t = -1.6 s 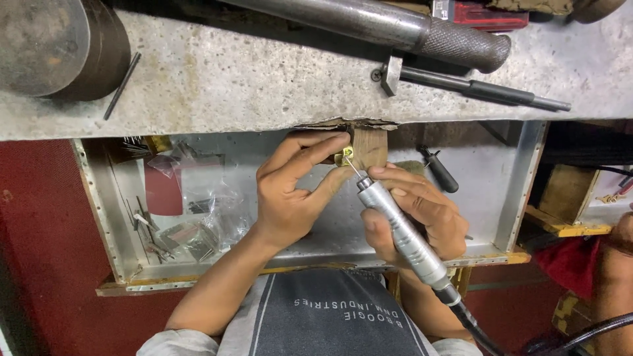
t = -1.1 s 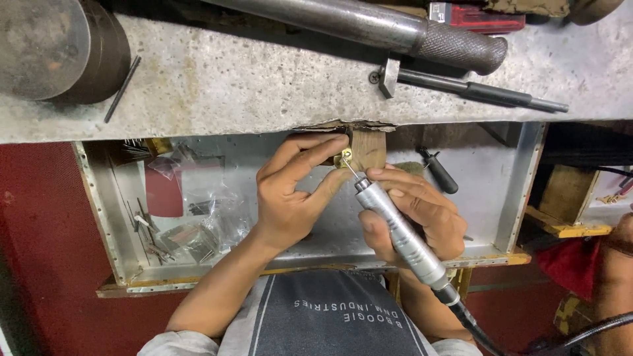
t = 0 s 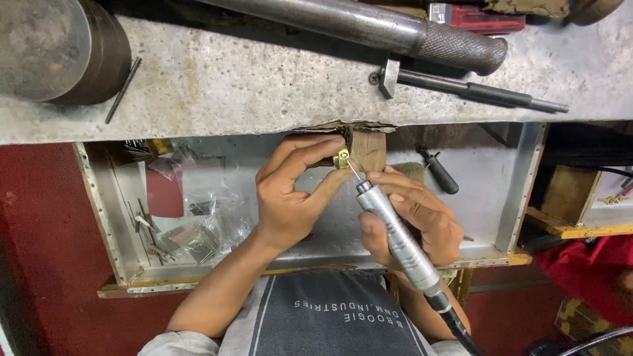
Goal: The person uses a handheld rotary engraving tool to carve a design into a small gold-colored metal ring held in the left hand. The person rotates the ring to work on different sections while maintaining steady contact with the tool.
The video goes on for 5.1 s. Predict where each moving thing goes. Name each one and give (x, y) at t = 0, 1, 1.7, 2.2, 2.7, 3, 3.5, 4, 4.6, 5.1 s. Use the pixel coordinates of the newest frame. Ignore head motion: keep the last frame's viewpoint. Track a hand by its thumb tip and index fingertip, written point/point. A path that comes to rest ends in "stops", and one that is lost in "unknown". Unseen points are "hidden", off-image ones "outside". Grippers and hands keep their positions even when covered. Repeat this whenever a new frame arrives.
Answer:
gold ring: (341, 159) (335, 167) (335, 168) (335, 168) (365, 205) (375, 228) (384, 233) (382, 235) (383, 241) (386, 250)
silver rotary engraving tool: (399, 237) (396, 237) (393, 238) (392, 238) (432, 243) (449, 262) (461, 264) (464, 273) stops
left hand: (351, 169)/(337, 141) (349, 168)/(337, 153) (346, 167)/(335, 154) (346, 168)/(334, 154) (368, 213)/(371, 186) (372, 238)/(370, 211) (372, 242)/(366, 220) (366, 236)/(365, 218) (378, 250)/(369, 233) (387, 270)/(375, 248)
right hand: (359, 218)/(383, 204) (353, 221)/(382, 201) (353, 221)/(374, 201) (350, 224)/(373, 200) (383, 219)/(410, 208) (388, 232)/(443, 234) (402, 238)/(453, 236) (399, 245)/(460, 248) (405, 244)/(454, 244) (401, 245)/(447, 248)

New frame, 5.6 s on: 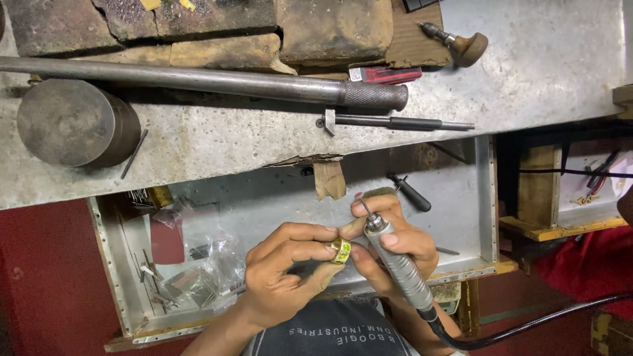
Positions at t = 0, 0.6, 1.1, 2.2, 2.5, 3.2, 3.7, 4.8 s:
gold ring: (340, 251) (335, 250) (334, 248) (325, 245) (329, 243) (309, 211) (307, 195) (305, 192)
silver rotary engraving tool: (399, 262) (394, 261) (394, 261) (384, 260) (389, 261) (391, 251) (364, 251) (360, 249)
left hand: (340, 262)/(332, 253) (345, 263)/(323, 243) (340, 258)/(324, 240) (336, 252)/(309, 240) (341, 255)/(314, 246) (317, 218)/(305, 208) (314, 201)/(307, 193) (312, 202)/(305, 194)
right hand: (358, 250)/(385, 242) (350, 250)/(377, 240) (349, 252)/(377, 242) (341, 258)/(363, 236) (345, 255)/(369, 236) (379, 266)/(372, 213) (335, 241)/(351, 222) (330, 242)/(345, 219)

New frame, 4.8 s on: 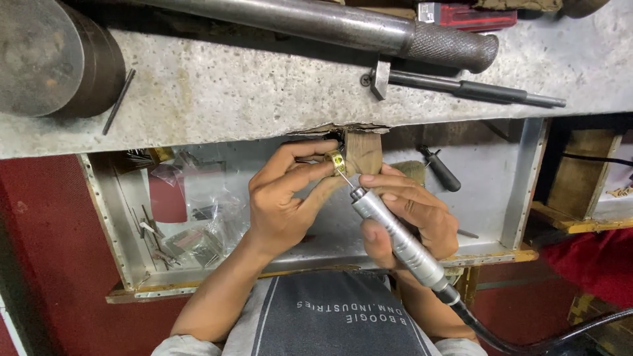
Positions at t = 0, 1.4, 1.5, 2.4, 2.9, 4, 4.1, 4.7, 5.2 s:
silver rotary engraving tool: (398, 238) (395, 241) (390, 242) (381, 242) (381, 241) (391, 240) stops
left hand: (344, 176)/(337, 166) (346, 173)/(318, 143) (343, 168)/(323, 147) (339, 169)/(320, 156) (338, 170)/(319, 155) (344, 172)/(324, 141) (341, 176)/(330, 147) (345, 174)/(341, 147) (347, 175)/(342, 145)
right hand: (363, 226)/(381, 200) (362, 226)/(384, 207) (355, 225)/(378, 207) (346, 227)/(368, 208) (348, 228)/(368, 205) (352, 226)/(372, 202) (359, 228)/(379, 200) (357, 230)/(375, 206) (355, 229)/(375, 203)

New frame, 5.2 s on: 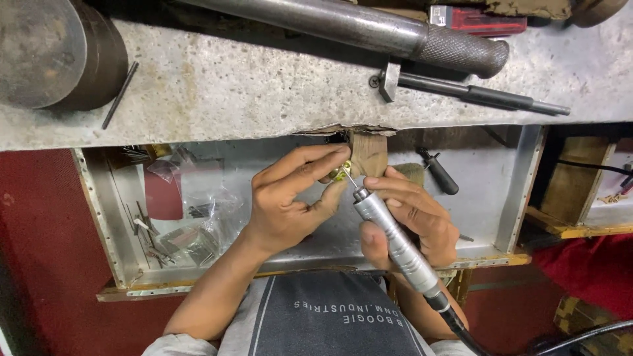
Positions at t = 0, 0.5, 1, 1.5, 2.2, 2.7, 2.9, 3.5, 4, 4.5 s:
left hand: (353, 177)/(349, 147) (353, 176)/(344, 148) (351, 175)/(334, 151) (350, 174)/(335, 152) (350, 175)/(340, 151) (352, 175)/(340, 151) (351, 175)/(340, 149) (352, 175)/(342, 147) (348, 178)/(343, 146) (346, 176)/(347, 148)

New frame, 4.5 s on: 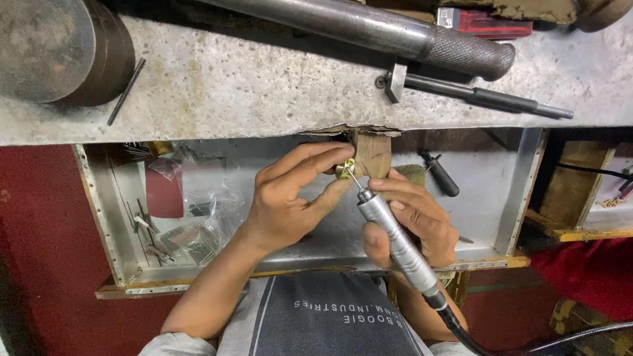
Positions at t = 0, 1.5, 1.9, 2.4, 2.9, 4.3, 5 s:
silver rotary engraving tool: (398, 242) (395, 242) (393, 243) (405, 242) (395, 243) (412, 241) (397, 239)
left hand: (350, 176)/(352, 148) (350, 166)/(347, 150) (350, 168)/(345, 152) (353, 183)/(345, 170) (354, 177)/(346, 165) stops
right hand: (361, 230)/(380, 207) (358, 234)/(376, 205) (360, 232)/(379, 204) (375, 228)/(391, 205) (364, 231)/(384, 207) (378, 230)/(392, 208) (363, 226)/(383, 199)

